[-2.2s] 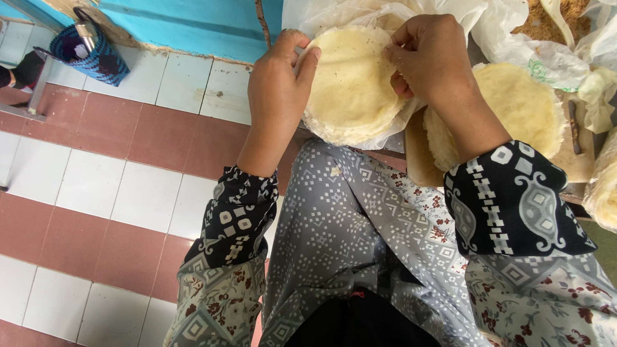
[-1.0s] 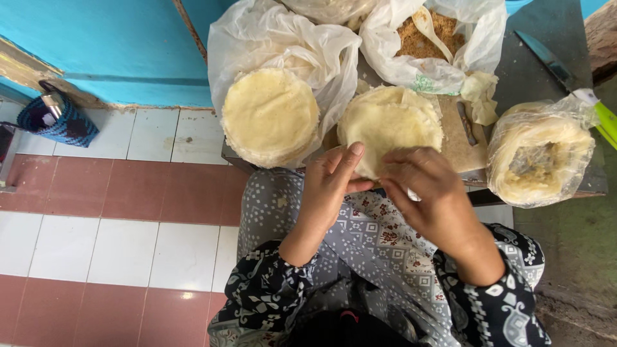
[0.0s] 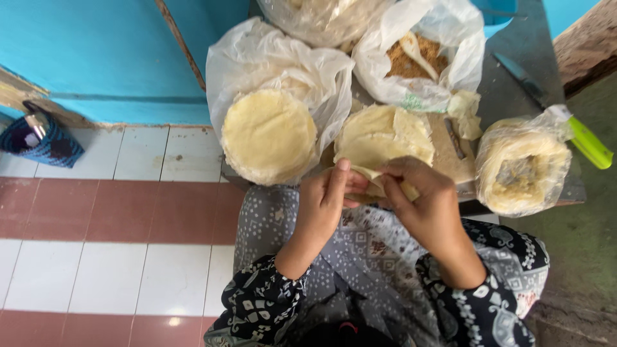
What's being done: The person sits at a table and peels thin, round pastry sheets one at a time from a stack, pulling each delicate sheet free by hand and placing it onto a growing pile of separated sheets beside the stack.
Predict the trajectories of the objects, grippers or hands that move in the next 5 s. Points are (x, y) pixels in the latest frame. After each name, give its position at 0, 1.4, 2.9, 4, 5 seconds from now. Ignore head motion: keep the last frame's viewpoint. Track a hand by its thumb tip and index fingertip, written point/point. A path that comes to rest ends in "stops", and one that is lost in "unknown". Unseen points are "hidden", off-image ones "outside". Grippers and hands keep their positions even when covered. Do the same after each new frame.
thin round pastry sheet: (374, 173) (365, 119) (354, 124) (359, 138) (357, 133)
left hand: (344, 162)/(363, 181) (348, 132)/(350, 95) (344, 137)/(351, 135) (354, 141)/(348, 131) (339, 125)/(330, 114)
right hand: (388, 176)/(387, 165) (375, 136)/(367, 126) (370, 131)/(367, 123) (371, 126)/(369, 117) (376, 124)/(373, 116)

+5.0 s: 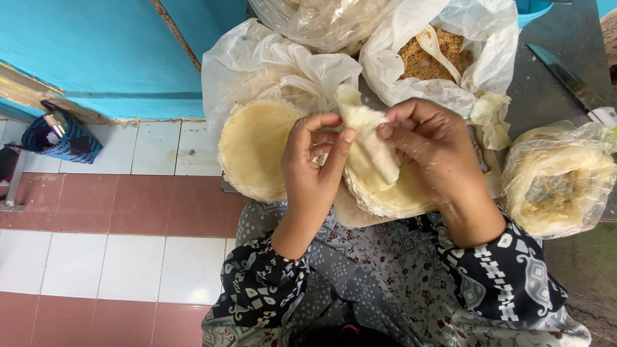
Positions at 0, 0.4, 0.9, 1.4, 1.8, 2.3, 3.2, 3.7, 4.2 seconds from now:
thin round pastry sheet: (366, 140) (390, 149) (352, 136) (352, 140) (360, 133) (359, 130) (364, 132) (358, 139) (362, 141)
left hand: (346, 132)/(337, 119) (339, 137)/(356, 132) (335, 131)/(346, 129) (326, 128)/(341, 130) (349, 142)/(354, 132) (361, 149)/(358, 137) (351, 147)/(349, 134) (341, 131)/(349, 129) (361, 145)/(358, 129)
right hand: (387, 129)/(384, 120) (445, 111)/(440, 98) (368, 166)/(376, 142) (370, 178)/(368, 166) (377, 148)/(381, 130) (380, 146)/(378, 130) (398, 121)/(397, 120) (391, 127)/(388, 124) (373, 131)/(373, 119)

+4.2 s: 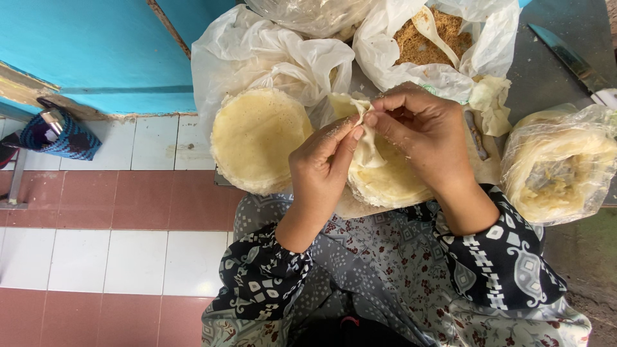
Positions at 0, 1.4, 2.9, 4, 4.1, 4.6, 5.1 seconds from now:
thin round pastry sheet: (359, 130) (201, 117) (274, 128) (259, 130) (259, 130) (259, 130) hidden
thin round pastry sheet: hidden (468, 89) (422, 118) (429, 102) (426, 98) (297, 91) (292, 123)
left hand: (357, 134)/(354, 118) (183, 90)/(187, 78) (261, 172)/(265, 157) (409, 103)/(407, 96) (405, 94)/(403, 91) (294, 43)/(287, 32) (261, 95)/(270, 112)
right hand: (369, 119)/(369, 107) (484, 72)/(475, 76) (330, 142)/(311, 138) (440, 69)/(442, 67) (440, 68)/(442, 59) (316, 112)/(307, 93) (320, 78)/(318, 80)

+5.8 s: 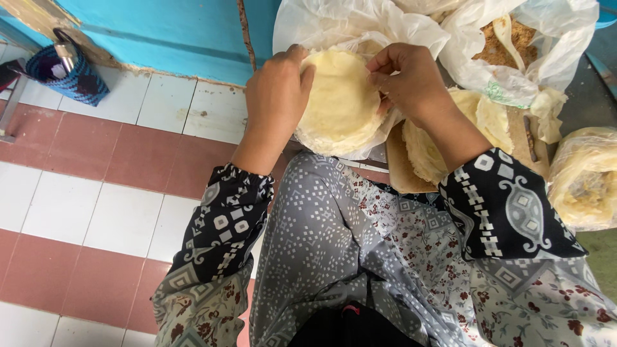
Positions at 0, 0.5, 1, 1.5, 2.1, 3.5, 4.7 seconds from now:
stack of round pastry sheets: (451, 138) (451, 138) (451, 138) (451, 138) (451, 138) (461, 133) outside
left hand: (312, 67)/(303, 53) (338, 89)/(333, 64) (354, 112)/(341, 72) (413, 169)/(413, 157) (365, 153)/(363, 147) (414, 150)/(420, 152) (397, 152)/(395, 158)
right hand: (370, 77)/(371, 71) (374, 84)/(375, 72) (430, 131)/(431, 124) (425, 164)/(428, 159) (410, 184)/(417, 159) (456, 145)/(459, 135) outside

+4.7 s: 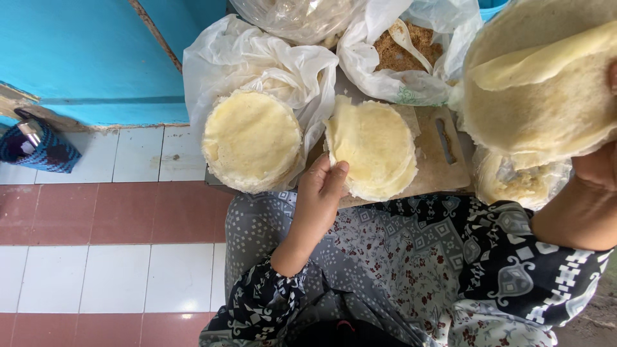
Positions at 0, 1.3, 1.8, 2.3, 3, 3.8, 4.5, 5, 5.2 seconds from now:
stack of round pastry sheets: (545, 77) (513, 107) (400, 129) (408, 119) stops
thin round pastry sheet: (371, 147) (372, 154) (309, 156) (374, 129) (368, 144) (286, 132) (252, 137) stops
thin round pastry sheet: hidden hidden hidden hidden (389, 144) (386, 149) (370, 144) (366, 137) (360, 146)
left hand: (346, 165)/(348, 170) (364, 117)/(366, 109) (312, 112)/(309, 99) (392, 155)/(382, 131) (357, 147)/(358, 143) (222, 105)/(226, 103) (311, 124)/(314, 114) (341, 172)/(349, 172) (346, 172)/(349, 161)
right hand: (556, 73)/(544, 82) (550, 104)/(539, 101) (426, 96)/(427, 89) (402, 136)/(394, 134) (402, 148)/(404, 149) (440, 133)/(443, 138) (434, 136)/(433, 136) (392, 159)/(391, 150) (380, 173)/(378, 161)

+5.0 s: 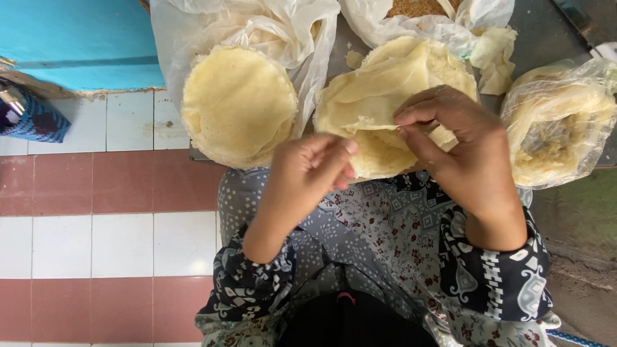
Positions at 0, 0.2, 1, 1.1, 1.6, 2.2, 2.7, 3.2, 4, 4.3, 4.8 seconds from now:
thin round pastry sheet: (371, 101) (365, 112) (357, 118) (357, 119) (359, 144) (370, 127) (369, 128) (371, 128) (368, 124) stops
left hand: (343, 142)/(352, 141) (348, 141)/(352, 129) (349, 136)/(341, 125) (343, 133)/(341, 117) (322, 144)/(324, 118) (338, 153)/(343, 137) (341, 150)/(341, 134) (337, 147)/(336, 136) (340, 157)/(340, 144) (333, 152)/(334, 141) (347, 157)/(344, 151)
right hand: (401, 127)/(400, 117) (386, 143)/(384, 129) (378, 124)/(375, 118) (370, 137)/(364, 131) (368, 164)/(362, 150) (356, 148)/(360, 135) (363, 145)/(358, 138) (360, 143)/(352, 137) (351, 160)/(360, 147) (352, 172)/(349, 146) (353, 164)/(354, 149)

